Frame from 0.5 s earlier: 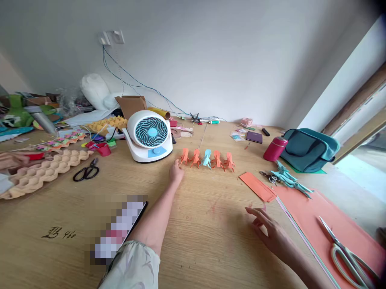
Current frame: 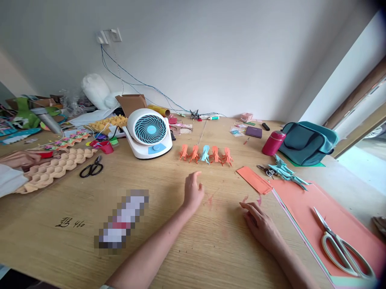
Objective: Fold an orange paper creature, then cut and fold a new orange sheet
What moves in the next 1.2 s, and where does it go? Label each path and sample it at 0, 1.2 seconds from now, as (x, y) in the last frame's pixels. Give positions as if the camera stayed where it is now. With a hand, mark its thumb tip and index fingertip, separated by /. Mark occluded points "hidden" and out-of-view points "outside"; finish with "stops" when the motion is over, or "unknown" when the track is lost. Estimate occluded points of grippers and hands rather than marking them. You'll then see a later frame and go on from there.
left hand: (199, 184)/(201, 174) (229, 206)/(238, 217)

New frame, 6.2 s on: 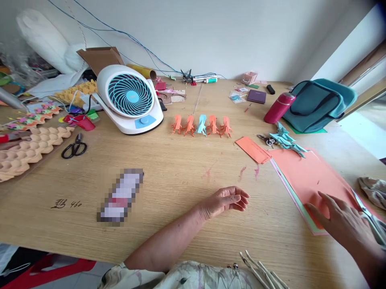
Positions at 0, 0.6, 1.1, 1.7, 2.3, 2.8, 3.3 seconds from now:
left hand: (240, 198)/(247, 198) (251, 204)/(257, 203) unknown
right hand: (307, 203)/(316, 190) (314, 199)/(317, 191) (318, 198)/(318, 193) (321, 198)/(320, 191) (326, 176)/(330, 173) (318, 169)/(329, 177) (320, 171)/(333, 178)

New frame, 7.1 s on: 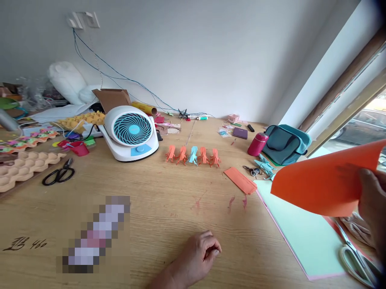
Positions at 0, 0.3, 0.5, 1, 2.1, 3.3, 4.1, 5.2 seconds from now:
large orange paper sheet: hidden hidden (262, 224) (238, 262) (218, 239) (218, 243) (221, 239) (206, 231)
left hand: (215, 252)/(220, 256) (214, 238)/(216, 230) (207, 231)/(215, 217) (211, 242)/(213, 223) (199, 214)/(199, 204) (196, 217)/(196, 207) (198, 219)/(198, 201) (185, 204)/(184, 194)

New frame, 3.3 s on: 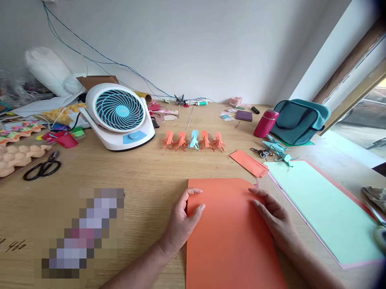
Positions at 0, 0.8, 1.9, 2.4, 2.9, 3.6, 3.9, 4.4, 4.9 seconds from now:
large orange paper sheet: (228, 233) (232, 229) (214, 221) (222, 220) (215, 214) (225, 228) (223, 216) (220, 206) (224, 201)
left hand: (200, 205)/(200, 193) (203, 206)/(201, 187) (187, 190)/(185, 179) (186, 192)/(192, 187) (191, 198)/(192, 183) (197, 208)/(203, 205) (202, 217)/(208, 210) (203, 224)/(211, 220) unknown
right hand: (256, 202)/(251, 191) (260, 203)/(260, 184) (251, 209)/(243, 187) (264, 197)/(253, 193) (258, 211)/(247, 192) (254, 218)/(248, 206) (255, 220)/(246, 204) (260, 220)/(247, 221) (260, 205)/(254, 225)

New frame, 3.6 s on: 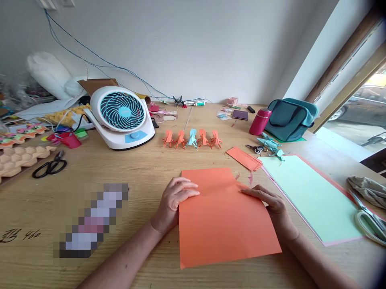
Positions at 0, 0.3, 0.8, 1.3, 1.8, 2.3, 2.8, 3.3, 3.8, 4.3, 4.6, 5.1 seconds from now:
large orange paper sheet: (220, 213) (219, 204) (216, 195) (220, 191) (223, 190) (218, 191) (218, 196) (220, 200) (217, 206) (218, 205) (214, 204) (216, 208)
left hand: (195, 196)/(200, 194) (200, 203)/(205, 198) (201, 209)/(208, 207) unknown
right hand: (247, 204)/(241, 193) (248, 207)/(240, 194) (251, 204)/(241, 207) (251, 192)/(247, 211) (255, 196)/(245, 204) (247, 194)/(247, 209) (247, 194)/(246, 208) (246, 193)/(248, 206) (245, 194)/(246, 204) (250, 202)/(250, 210) (248, 210)/(251, 222) (245, 206)/(235, 199)

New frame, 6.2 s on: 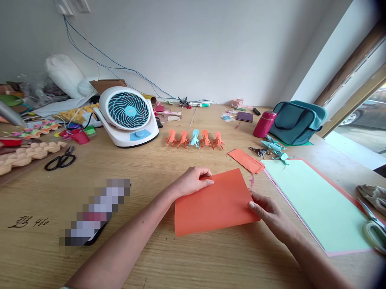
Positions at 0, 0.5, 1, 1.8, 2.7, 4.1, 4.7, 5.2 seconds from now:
large orange paper sheet: (215, 203) (221, 211) (222, 213) (223, 215) (224, 213) (222, 216) (223, 221) (224, 220)
left hand: (212, 183)/(209, 185) (218, 189)/(215, 191) (219, 188)/(219, 190) (219, 190)/(221, 189) (221, 188)/(225, 183) (221, 190)/(220, 196) (222, 195)/(219, 199) (221, 192)/(217, 199)
right hand: (247, 202)/(233, 193) (248, 197)/(244, 202) (248, 195)/(249, 205) (249, 194)/(252, 207) (250, 194)/(251, 207) (250, 194)/(245, 185) (246, 197)/(244, 202) (247, 197)/(246, 202)

